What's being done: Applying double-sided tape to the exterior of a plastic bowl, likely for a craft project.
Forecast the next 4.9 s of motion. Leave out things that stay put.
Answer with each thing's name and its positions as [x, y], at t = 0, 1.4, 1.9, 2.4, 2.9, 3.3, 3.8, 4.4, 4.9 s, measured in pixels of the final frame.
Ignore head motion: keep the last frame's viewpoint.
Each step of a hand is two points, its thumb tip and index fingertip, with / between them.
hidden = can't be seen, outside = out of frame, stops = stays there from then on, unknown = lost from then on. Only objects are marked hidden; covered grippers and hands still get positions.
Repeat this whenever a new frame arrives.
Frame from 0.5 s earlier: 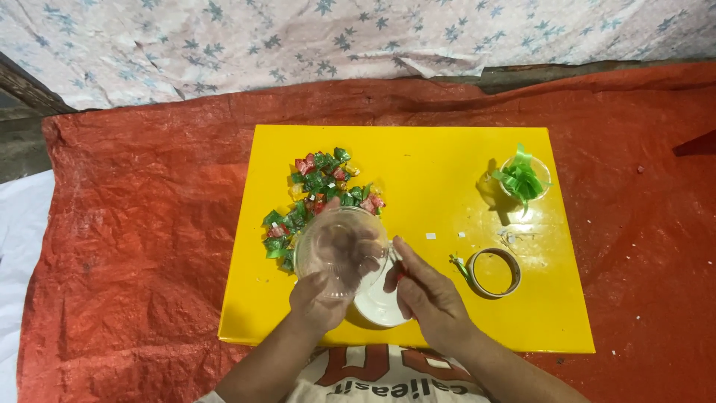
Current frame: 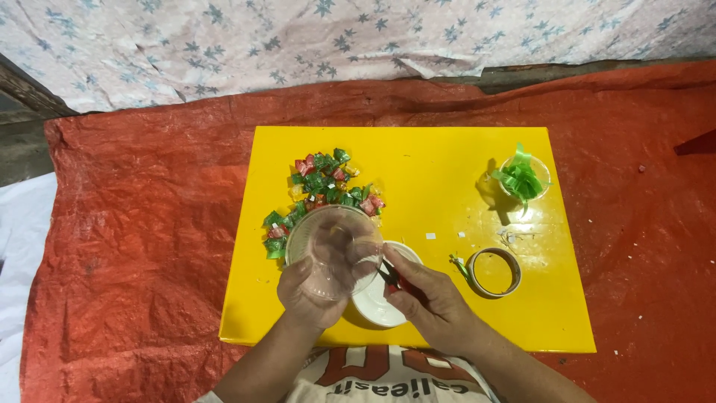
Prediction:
clear plastic bowl: [333, 252] [341, 250] [327, 248] [330, 252] [319, 248] [333, 260] [338, 274] [344, 286] [343, 285]
red thread snips: [396, 282] [403, 283] [401, 292] [396, 290] [417, 274] [392, 285] [399, 300] [400, 297] [400, 294]
left hand: [311, 259]/[341, 218] [328, 254]/[349, 224] [307, 255]/[332, 218] [316, 269]/[332, 220] [311, 276]/[319, 219] [347, 286]/[322, 233] [361, 296]/[313, 242] [368, 309]/[316, 253] [365, 307]/[314, 253]
right hand: [392, 295]/[384, 249] [400, 285]/[386, 258] [398, 300]/[398, 247] [388, 303]/[384, 254] [413, 288]/[409, 242] [396, 296]/[387, 250] [397, 288]/[385, 248] [401, 281]/[385, 248] [401, 289]/[383, 249]

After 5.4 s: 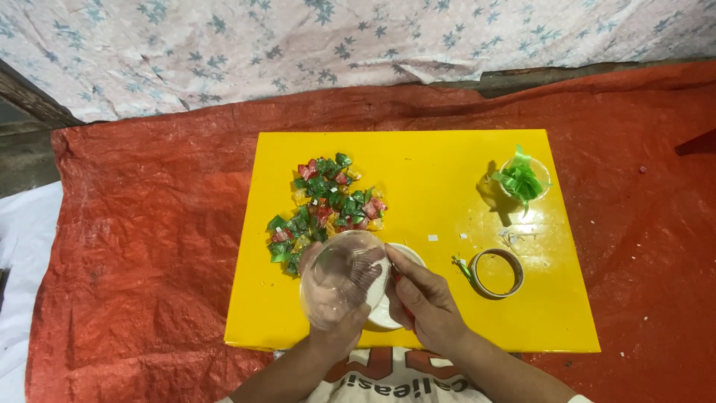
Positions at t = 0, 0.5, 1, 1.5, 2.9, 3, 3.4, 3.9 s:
clear plastic bowl: [345, 279] [352, 269] [370, 275] [378, 278] [406, 273] [408, 277] [409, 281] [414, 283]
red thread snips: [399, 287] [424, 266] [426, 271] [428, 270] [434, 297] [437, 300] [433, 302] [455, 294]
left hand: [366, 302]/[320, 248] [345, 282]/[346, 229] [374, 264]/[382, 252] [382, 269]/[379, 265] [389, 287]/[376, 267] [388, 288]/[377, 268] [373, 278]/[380, 257] [375, 288]/[387, 262]
right hand: [402, 285]/[387, 251] [393, 270]/[398, 260] [393, 267]/[396, 261] [396, 275]/[395, 273] [421, 302]/[428, 271] [428, 305]/[431, 276] [427, 311]/[426, 277] [437, 303]/[446, 273]

